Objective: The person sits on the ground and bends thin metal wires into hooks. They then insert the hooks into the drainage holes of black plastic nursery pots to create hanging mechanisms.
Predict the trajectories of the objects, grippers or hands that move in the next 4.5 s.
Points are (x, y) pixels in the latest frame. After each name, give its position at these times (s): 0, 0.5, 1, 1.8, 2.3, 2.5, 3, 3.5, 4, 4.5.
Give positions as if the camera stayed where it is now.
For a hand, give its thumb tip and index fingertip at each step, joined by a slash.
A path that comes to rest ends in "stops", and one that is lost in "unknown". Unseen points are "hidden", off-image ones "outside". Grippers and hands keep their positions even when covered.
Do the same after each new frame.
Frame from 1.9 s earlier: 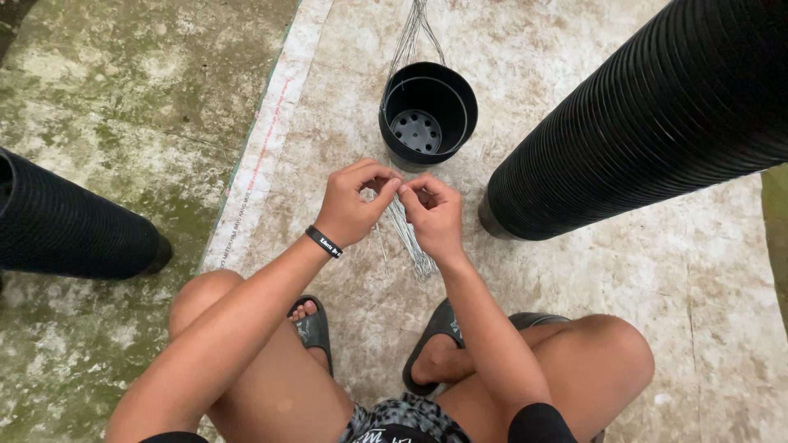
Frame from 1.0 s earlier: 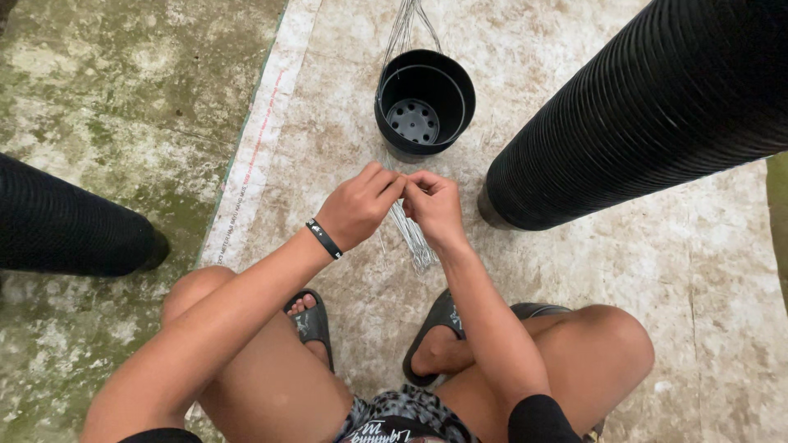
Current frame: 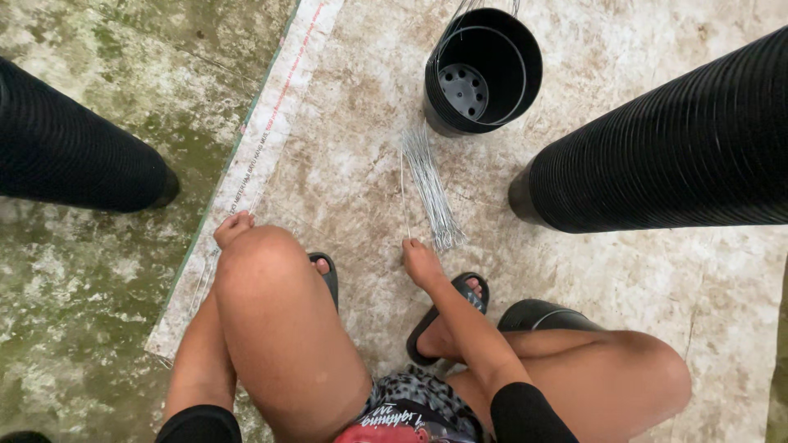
thin metal wire hanger: (404, 199) (385, 213) (418, 91) (360, 126) (347, 142) (340, 79) (455, 140) stops
left hand: (249, 192)/(252, 195) (254, 156)/(263, 163) (411, 117)/(406, 120) (337, 28)/(334, 33) (302, 16)/(299, 23) (333, 4)/(327, 7) (447, 129)/(444, 129) stops
right hand: (398, 247)/(397, 237) (397, 250)/(396, 239) (391, 179)/(391, 165) (392, 218)/(390, 208) (408, 254)/(404, 237) (425, 241)/(434, 217) (447, 140)/(443, 132) (450, 138)/(449, 138) stops

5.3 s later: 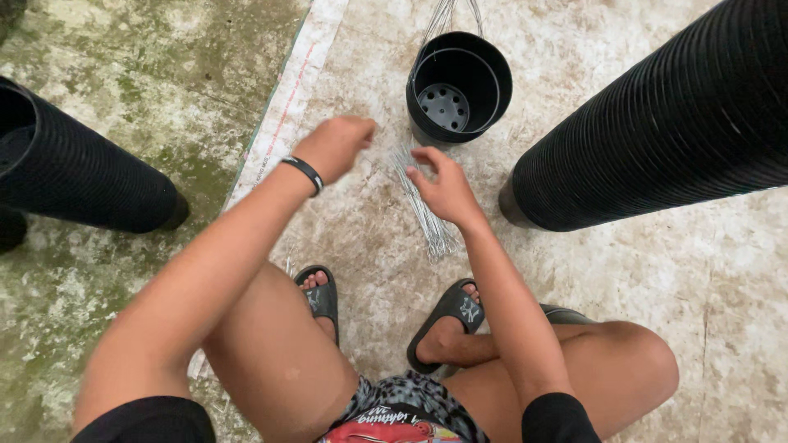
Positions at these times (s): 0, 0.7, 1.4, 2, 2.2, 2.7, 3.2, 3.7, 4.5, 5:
thin metal wire hanger: (369, 145) (297, 218) (302, 186) stops
thin metal wire hanger with loop: hidden hidden hidden (429, 218) (432, 251) (462, 214) (380, 109) (377, 118) (368, 109) (368, 126)
left hand: (368, 139)/(368, 137) (286, 218)/(285, 217) (265, 179)/(264, 170) (391, 209)/(388, 187) (376, 229)/(378, 207) (425, 229)/(418, 228) (404, 132)/(404, 145) (406, 138)/(407, 151) (372, 80)/(378, 95) (337, 42)/(346, 57)
right hand: (405, 166)/(410, 150) (430, 254)/(441, 244) (457, 247)/(463, 241) (426, 250)/(433, 252) (443, 294)/(448, 297) (506, 222)/(514, 229) (408, 177)/(404, 178) (406, 177)/(411, 176) (393, 176)/(404, 186) (420, 197)/(417, 214)

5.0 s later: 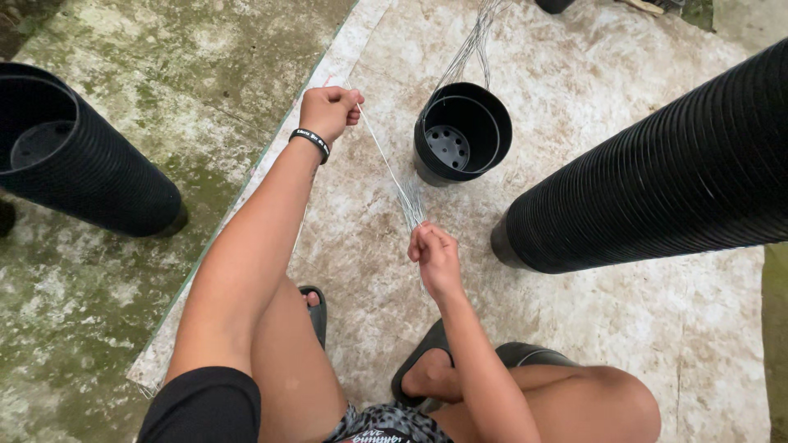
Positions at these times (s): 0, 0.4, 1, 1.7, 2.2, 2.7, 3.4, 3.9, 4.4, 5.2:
thin metal wire hanger with loop: (383, 158) (381, 159) (394, 164) (435, 165) (438, 168) (437, 168) (443, 175) (436, 184) (476, 232) (423, 142)
left hand: (365, 80)/(370, 94) (349, 66)/(355, 76) (356, 66)/(354, 72) (436, 168)/(433, 167) (430, 169)/(432, 164) (431, 167)/(430, 163) (429, 192)/(442, 186) (426, 203)/(429, 200) (451, 231)/(455, 218) (418, 150)/(423, 151)
right hand: (424, 228)/(420, 244) (440, 245)/(441, 263) (453, 253)/(448, 265) (435, 179)/(433, 170) (439, 178)/(438, 180) (437, 176)/(435, 178) (439, 176)/(434, 180) (433, 185)/(429, 189) (393, 285)/(396, 284) outside

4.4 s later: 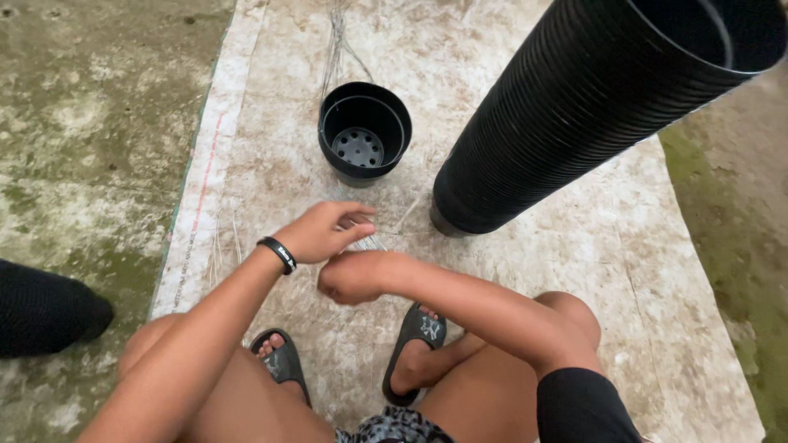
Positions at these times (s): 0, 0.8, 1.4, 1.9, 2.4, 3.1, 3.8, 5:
thin metal wire hanger with loop: (400, 221) (315, 154) (295, 156) (290, 152) (286, 149) stops
left hand: (370, 230)/(373, 215) (313, 163)/(320, 162) (295, 160)/(302, 158) (291, 157)/(297, 156) (285, 157)/(292, 156) stops
right hand: (339, 300)/(342, 298) (675, 31)/(674, 49) (652, 50)/(663, 50) (641, 62)/(662, 56) (641, 71)/(666, 55) (622, 89)/(665, 55) (617, 89)/(663, 50) (602, 93)/(652, 35)

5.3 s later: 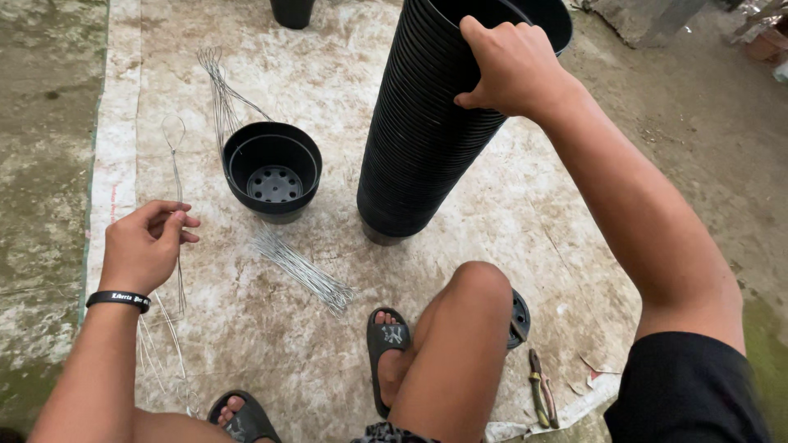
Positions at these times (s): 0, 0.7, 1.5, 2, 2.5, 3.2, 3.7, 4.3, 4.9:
thin metal wire hanger with loop: (180, 207) (190, 206) (193, 205) (197, 209) (165, 203) (145, 200) (169, 192) stops
black plastic nursery pot: (497, 17) (497, 17) (497, 17) outside outside (269, 356) stops
left hand: (181, 214)/(189, 212) (190, 212)/(199, 210) (193, 211)/(199, 208) (196, 211)/(202, 208) (164, 201)/(172, 198) (147, 204)/(157, 201) (172, 197)/(180, 195) (168, 204)/(175, 201) (167, 204)/(173, 202)
right hand: (460, 102)/(479, 47) (458, 100)/outside (459, 102)/(465, 41) (464, 41)/(482, 51) outside/(549, 11) (319, 370)/(306, 353) (486, 58)/(486, 62) (480, 66)/(494, 73) (489, 63)/(503, 81)

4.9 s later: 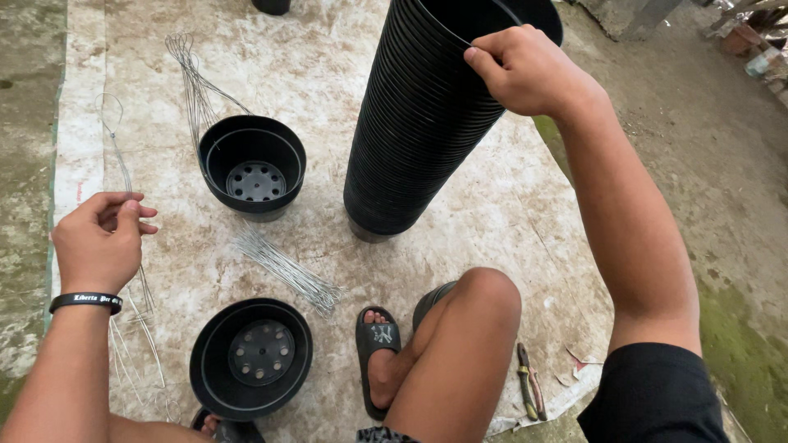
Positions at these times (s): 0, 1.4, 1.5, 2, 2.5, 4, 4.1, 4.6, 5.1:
right hand: (473, 55)/(487, 74) (468, 73)/(473, 71) (469, 74)/(474, 73) (467, 78)/(476, 74) (463, 85)/(480, 81) (453, 98)/(443, 13) (455, 101)/(450, 29) (453, 95)/(446, 57) (453, 100)/(449, 26)

